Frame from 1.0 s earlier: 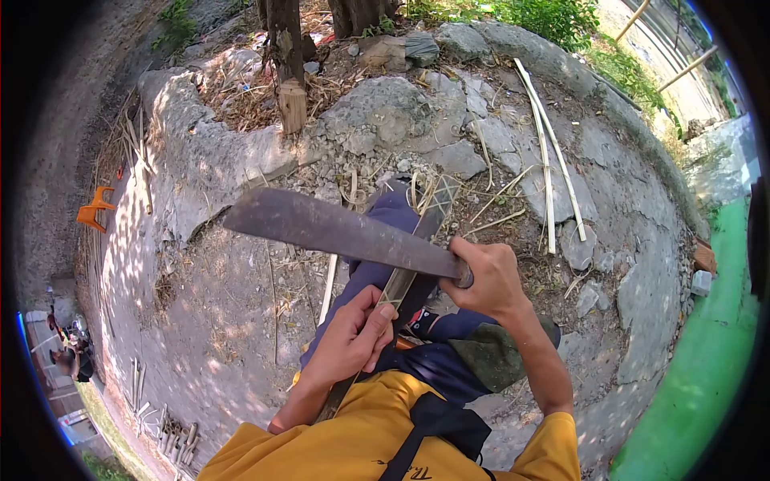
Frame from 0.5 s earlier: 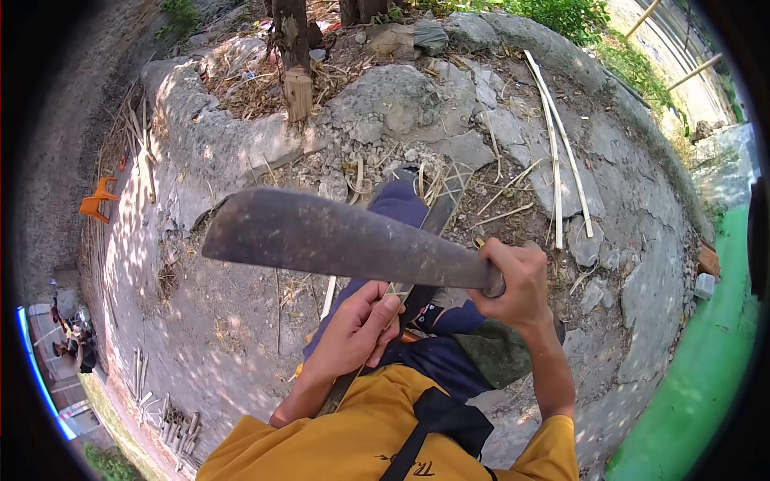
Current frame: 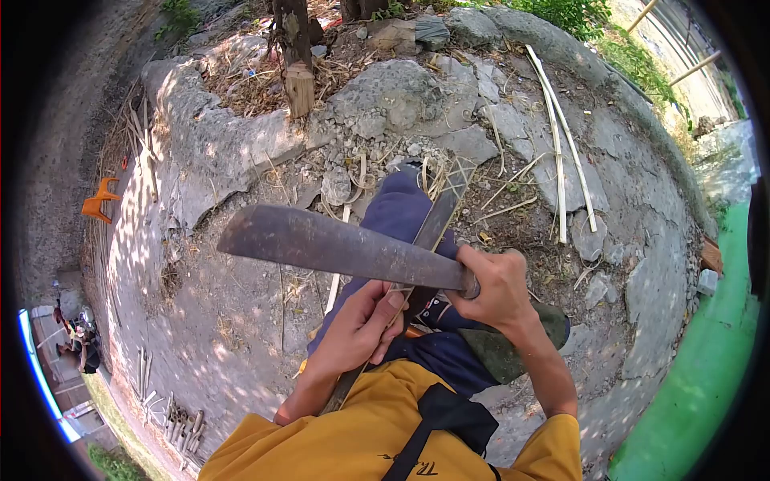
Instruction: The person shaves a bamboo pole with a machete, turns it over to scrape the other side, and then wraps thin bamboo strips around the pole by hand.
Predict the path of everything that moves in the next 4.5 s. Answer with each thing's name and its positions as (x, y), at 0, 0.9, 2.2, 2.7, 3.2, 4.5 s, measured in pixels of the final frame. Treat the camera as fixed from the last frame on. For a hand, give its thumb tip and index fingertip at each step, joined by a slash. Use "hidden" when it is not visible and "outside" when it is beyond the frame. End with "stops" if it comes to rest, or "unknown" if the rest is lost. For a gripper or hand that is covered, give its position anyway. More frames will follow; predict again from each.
machete: (367, 255) (387, 191) (365, 298) (364, 296) (382, 264) (509, 251)
long dark split bamboo pole: (402, 289) (404, 279) (406, 282) (402, 272) (397, 289) (213, 206)
left hand: (397, 292)/(405, 306) (399, 285)/(405, 302) (396, 303)/(401, 303) (392, 297)/(394, 305) (396, 290)/(399, 305) (258, 164)/(249, 169)
right hand: (444, 289)/(462, 266) (476, 253)/(493, 234) (426, 317)/(447, 293) (425, 304)/(446, 284) (454, 286)/(471, 267) (486, 252)/(496, 252)

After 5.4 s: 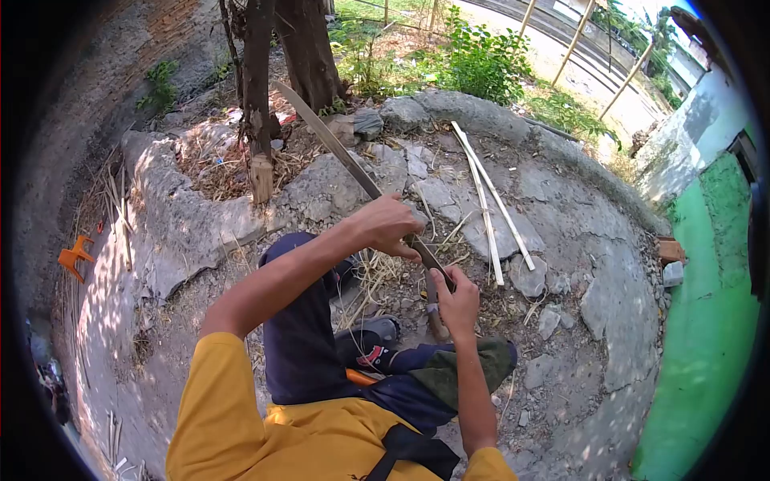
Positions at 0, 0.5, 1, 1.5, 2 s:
long dark split bamboo pole: (371, 189) (465, 142) (481, 138) stops
left hand: (417, 260)/(400, 232) (440, 218)/(428, 158) (445, 221)/(450, 216) (446, 218)/(444, 220) (439, 224)/(443, 218)
right hand: (431, 269)/(440, 274) (440, 254)/(439, 251) (429, 255)/(440, 232) stops

